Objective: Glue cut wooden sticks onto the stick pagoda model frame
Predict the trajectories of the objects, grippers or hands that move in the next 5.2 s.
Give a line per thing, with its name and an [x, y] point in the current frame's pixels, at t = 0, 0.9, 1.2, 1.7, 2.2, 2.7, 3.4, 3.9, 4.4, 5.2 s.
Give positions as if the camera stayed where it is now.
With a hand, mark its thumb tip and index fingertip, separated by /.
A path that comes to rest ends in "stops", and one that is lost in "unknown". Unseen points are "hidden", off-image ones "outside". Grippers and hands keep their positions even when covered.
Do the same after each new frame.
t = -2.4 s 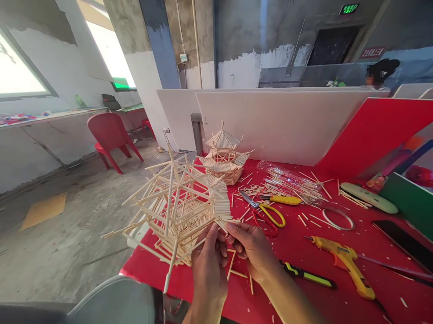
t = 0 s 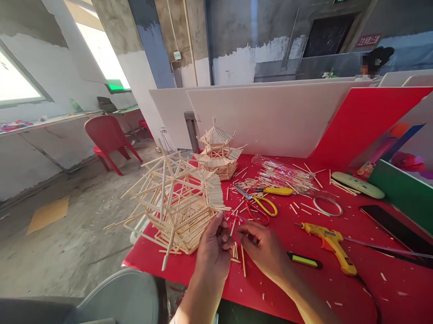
bunch of short wooden sticks: [235, 251] [235, 251] [235, 251] [235, 251] [236, 250] [236, 242] [236, 250] [234, 249] [232, 248] hidden
left hand: [224, 214]/[222, 218] [201, 229]/[204, 235] [222, 233]/[217, 236] [228, 251]/[230, 246] [235, 248]/[237, 243] [241, 245]/[239, 240] [234, 251]/[231, 251] [231, 248]/[230, 247] [229, 242]/[229, 244] [241, 219]/[245, 222]
right hand: [241, 234]/[234, 234] [237, 248]/[230, 247] [258, 250]/[250, 247] [249, 254]/[243, 249] [241, 250]/[237, 244] [239, 239]/[235, 236] [237, 242]/[236, 240] [235, 241]/[235, 240] [239, 250]/[231, 246] [260, 211]/[257, 198]

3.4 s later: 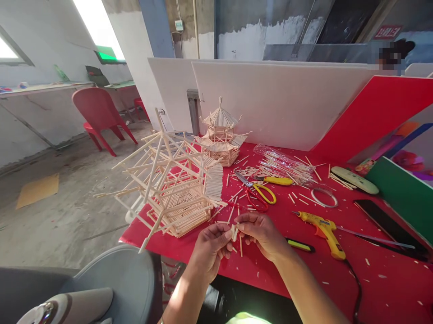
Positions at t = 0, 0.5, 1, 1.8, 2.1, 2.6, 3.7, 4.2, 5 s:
red and yellow handled scissors: [254, 192] [254, 192] [254, 192] [252, 187] [249, 186] [257, 184] [283, 215] [281, 211] [263, 215]
short wooden stick: hidden hidden hidden hidden hidden hidden hidden [264, 209] [215, 215]
left hand: [235, 233]/[230, 233] [231, 230]/[230, 229] [229, 224]/[227, 227] [240, 205]/[243, 207] [239, 182]/[233, 176] [231, 179]/[231, 182] [252, 210]/[251, 201] [262, 216]/[263, 217] [221, 215]/[214, 214]
right hand: [237, 225]/[235, 223] [236, 224]/[234, 224] [237, 233]/[229, 229] [259, 198]/[256, 186] [253, 195]/[255, 188] [261, 188]/[264, 174] [277, 214]/[278, 200] [272, 211]/[275, 196] [249, 218]/[253, 200]

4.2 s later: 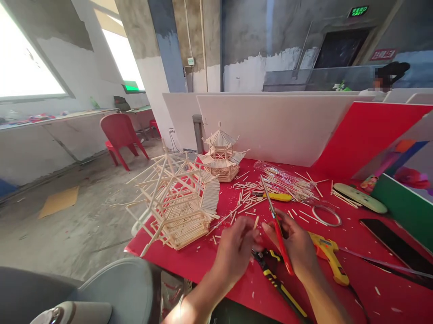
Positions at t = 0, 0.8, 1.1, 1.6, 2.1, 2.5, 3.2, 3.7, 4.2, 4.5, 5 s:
red and yellow handled scissors: [277, 227] [253, 230] [252, 229] [253, 229] [251, 229] [251, 231] [249, 233] [250, 233] [250, 233] [249, 234] [257, 250]
short wooden stick: [256, 223] [209, 227] [211, 225] [212, 225] [212, 225] [213, 227] [214, 228] [214, 228] [214, 228] [214, 228] [212, 239]
left hand: [253, 229]/[255, 231] [213, 226]/[209, 226] [213, 224]/[210, 225] [215, 224]/[210, 225] [215, 221]/[212, 225] [215, 223]/[212, 226] [214, 221]/[213, 225] [214, 221]/[213, 225] [215, 221]/[214, 225] [215, 221]/[214, 224] [213, 233]/[215, 235]
right hand: [265, 226]/[271, 211] [242, 232]/[249, 215] [242, 234]/[247, 215] [244, 234]/[248, 215] [243, 235]/[247, 217] [242, 236]/[246, 218] [241, 237]/[244, 220] [242, 237]/[245, 220] [242, 237]/[244, 220] [242, 238]/[245, 220] [250, 258]/[250, 234]

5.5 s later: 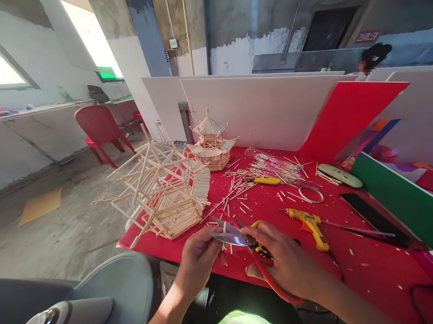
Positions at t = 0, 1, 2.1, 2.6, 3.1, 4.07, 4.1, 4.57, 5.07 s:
red and yellow handled scissors: [254, 248] [262, 245] [259, 247] [261, 251] [256, 254] [255, 243] [255, 238] [244, 238] [239, 226]
short wooden stick: [225, 231] [240, 228] [237, 230] [231, 223] [228, 227] [220, 222] [219, 221] [218, 218] [214, 220]
left hand: [223, 235]/[228, 237] [234, 231]/[239, 245] [235, 232]/[236, 250] [230, 226]/[230, 239] [228, 227]/[231, 236] [224, 219]/[223, 222] [222, 218]/[222, 223] [224, 215]/[225, 216] [217, 224]/[220, 232]
right hand: [250, 268]/[241, 232] [263, 255]/[248, 231] [261, 257]/[244, 233] [255, 258]/[242, 241] [247, 265]/[243, 259] [251, 248]/[241, 233] [250, 244]/[242, 228] [239, 243]/[234, 229] unknown

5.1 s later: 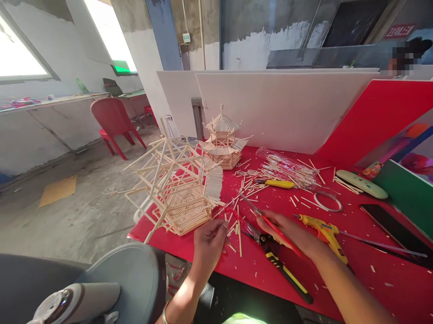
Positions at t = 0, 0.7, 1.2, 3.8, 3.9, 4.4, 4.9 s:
red and yellow handled scissors: [254, 228] [252, 214] stops
yellow hot glue gun: [325, 230] [325, 230] [325, 230] [296, 214] [280, 214] [242, 195] [228, 195]
short wooden stick: [225, 221] [216, 219] [215, 222] [208, 207] [208, 208] [208, 211] [204, 210]
left hand: [228, 224]/[231, 233] [220, 229]/[224, 228] [213, 221]/[214, 226] [213, 211]/[210, 213] [213, 213]/[210, 215] [209, 213]/[210, 215] [204, 214]/[209, 216]

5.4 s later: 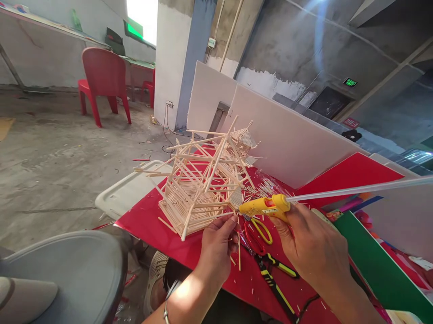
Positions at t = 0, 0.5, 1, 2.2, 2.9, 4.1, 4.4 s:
yellow hot glue gun: [270, 207] [270, 207] [271, 210] [276, 214] [276, 213] [270, 207] [267, 207]
right hand: [275, 220]/[281, 209] [275, 218]/[279, 209] [276, 223]/[280, 213] [280, 230]/[284, 219] [280, 229]/[283, 215] [276, 222]/[280, 209] [272, 221]/[277, 210]

